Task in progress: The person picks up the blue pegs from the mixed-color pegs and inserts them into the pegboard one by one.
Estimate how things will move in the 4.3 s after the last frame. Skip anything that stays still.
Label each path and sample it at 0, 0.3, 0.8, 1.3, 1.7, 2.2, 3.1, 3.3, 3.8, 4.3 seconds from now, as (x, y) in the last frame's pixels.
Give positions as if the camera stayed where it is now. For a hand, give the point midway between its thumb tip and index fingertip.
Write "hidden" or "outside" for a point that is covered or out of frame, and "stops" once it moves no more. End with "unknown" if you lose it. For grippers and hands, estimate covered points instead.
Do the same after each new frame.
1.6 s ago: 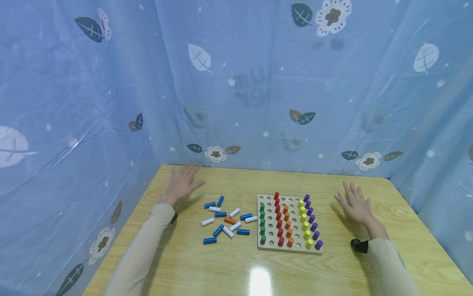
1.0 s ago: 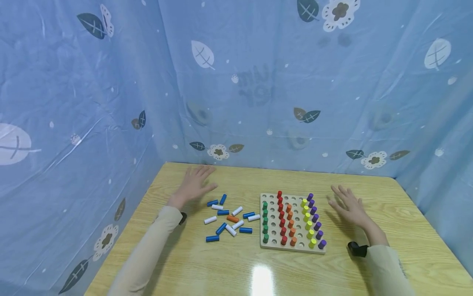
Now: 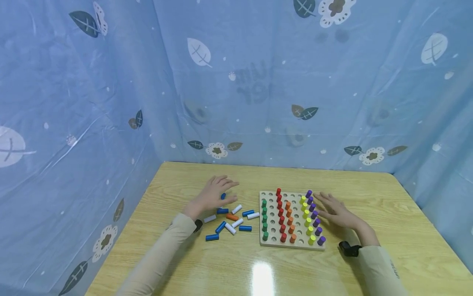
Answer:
blue wooden peg: (248, 213) (248, 213) (248, 213) (248, 213) (248, 213) (251, 212) (251, 203) (252, 201) (256, 194) (261, 191)
left hand: (239, 192) (242, 198) (248, 205) (251, 209) (252, 211) (254, 211) (255, 203) (255, 202) (259, 196) (264, 192)

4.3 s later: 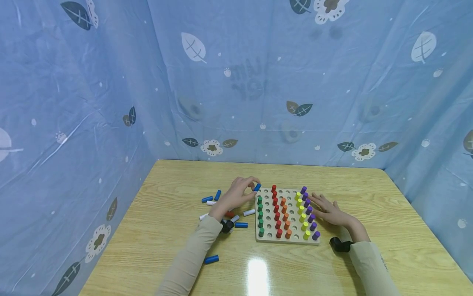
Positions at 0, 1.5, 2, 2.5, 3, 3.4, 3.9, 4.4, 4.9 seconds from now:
blue wooden peg: (257, 187) (264, 183) (264, 183) (264, 184) (264, 184) (266, 185) stops

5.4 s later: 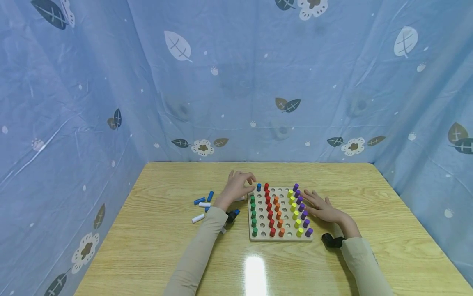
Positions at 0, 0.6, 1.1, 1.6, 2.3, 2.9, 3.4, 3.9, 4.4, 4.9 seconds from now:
blue wooden peg: (236, 213) (236, 213) (236, 213) (236, 213) (236, 213) (233, 213) (233, 213) (234, 213) (235, 207) (237, 202)
left hand: (257, 185) (251, 185) (245, 191) (241, 196) (239, 207) (239, 213) (239, 215) (239, 215) (241, 210) (244, 205)

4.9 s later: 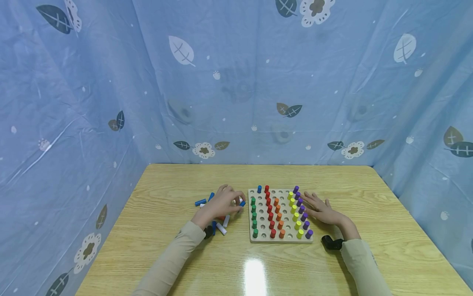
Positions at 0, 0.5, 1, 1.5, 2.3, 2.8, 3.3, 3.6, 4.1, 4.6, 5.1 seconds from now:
blue wooden peg: (242, 204) (247, 197) (253, 190) (257, 190) (260, 191) (261, 191) (261, 192) (261, 193) stops
left hand: (245, 207) (250, 200) (255, 193) (260, 191) (263, 194) (264, 195) (264, 195) (264, 196) (261, 194) (254, 192) (248, 192)

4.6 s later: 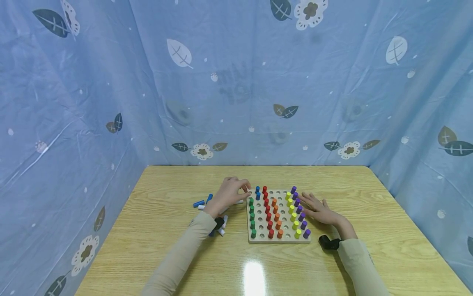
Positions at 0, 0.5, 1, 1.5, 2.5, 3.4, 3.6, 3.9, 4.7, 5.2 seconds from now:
blue wooden peg: (209, 198) hidden hidden hidden (210, 198) (213, 196) (216, 195) (219, 193) (230, 193) (239, 193)
left hand: (251, 193) (245, 193) (235, 196) (223, 196) (214, 200) (216, 198) (219, 196) (221, 196) (233, 196) (241, 196)

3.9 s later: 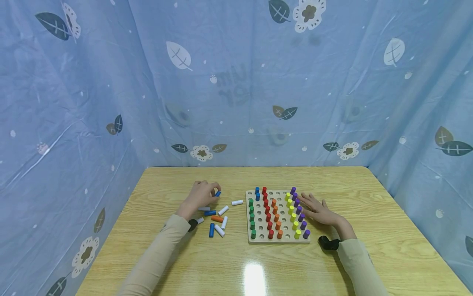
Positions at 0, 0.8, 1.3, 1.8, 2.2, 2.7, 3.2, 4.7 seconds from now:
blue wooden peg: (218, 193) (229, 193) (237, 193) (244, 192) (249, 192) (255, 194) (259, 196) (259, 200)
left hand: (220, 196) (232, 196) (240, 196) (247, 195) (252, 194) (259, 195) (263, 198) (262, 203)

